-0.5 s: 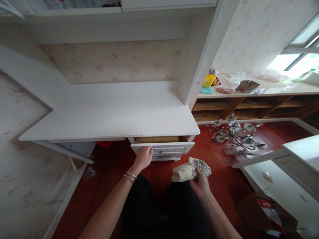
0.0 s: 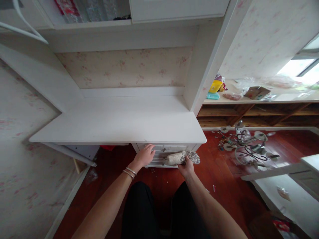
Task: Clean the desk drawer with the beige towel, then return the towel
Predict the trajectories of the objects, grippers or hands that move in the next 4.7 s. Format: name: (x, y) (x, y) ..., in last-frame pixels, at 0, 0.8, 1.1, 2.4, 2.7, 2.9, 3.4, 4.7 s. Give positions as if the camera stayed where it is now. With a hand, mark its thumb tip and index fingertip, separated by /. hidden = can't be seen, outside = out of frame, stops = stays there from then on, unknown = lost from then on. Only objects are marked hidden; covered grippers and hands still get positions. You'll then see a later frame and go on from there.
beige patterned towel: (183, 158) (178, 154) hidden hidden (178, 154) (182, 152) (173, 150) (172, 154)
left hand: (153, 149)/(155, 146) (132, 131)/(132, 128) stops
right hand: (185, 155)/(183, 152) (177, 149)/(177, 145) unknown

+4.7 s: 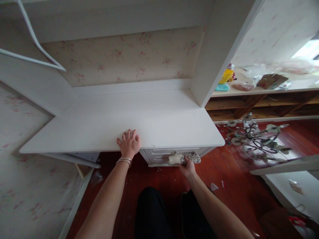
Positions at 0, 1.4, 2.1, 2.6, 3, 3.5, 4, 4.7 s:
beige patterned towel: (184, 158) (157, 159) (197, 156) (173, 156) (148, 157) (185, 159) (201, 155) (151, 126)
right hand: (184, 156)/(183, 152) (158, 156)/(156, 153) (197, 152)/(196, 150) (173, 155)/(171, 151) (150, 155)/(149, 152) (184, 158)/(185, 154) (199, 152)/(198, 147) (154, 129)/(152, 126)

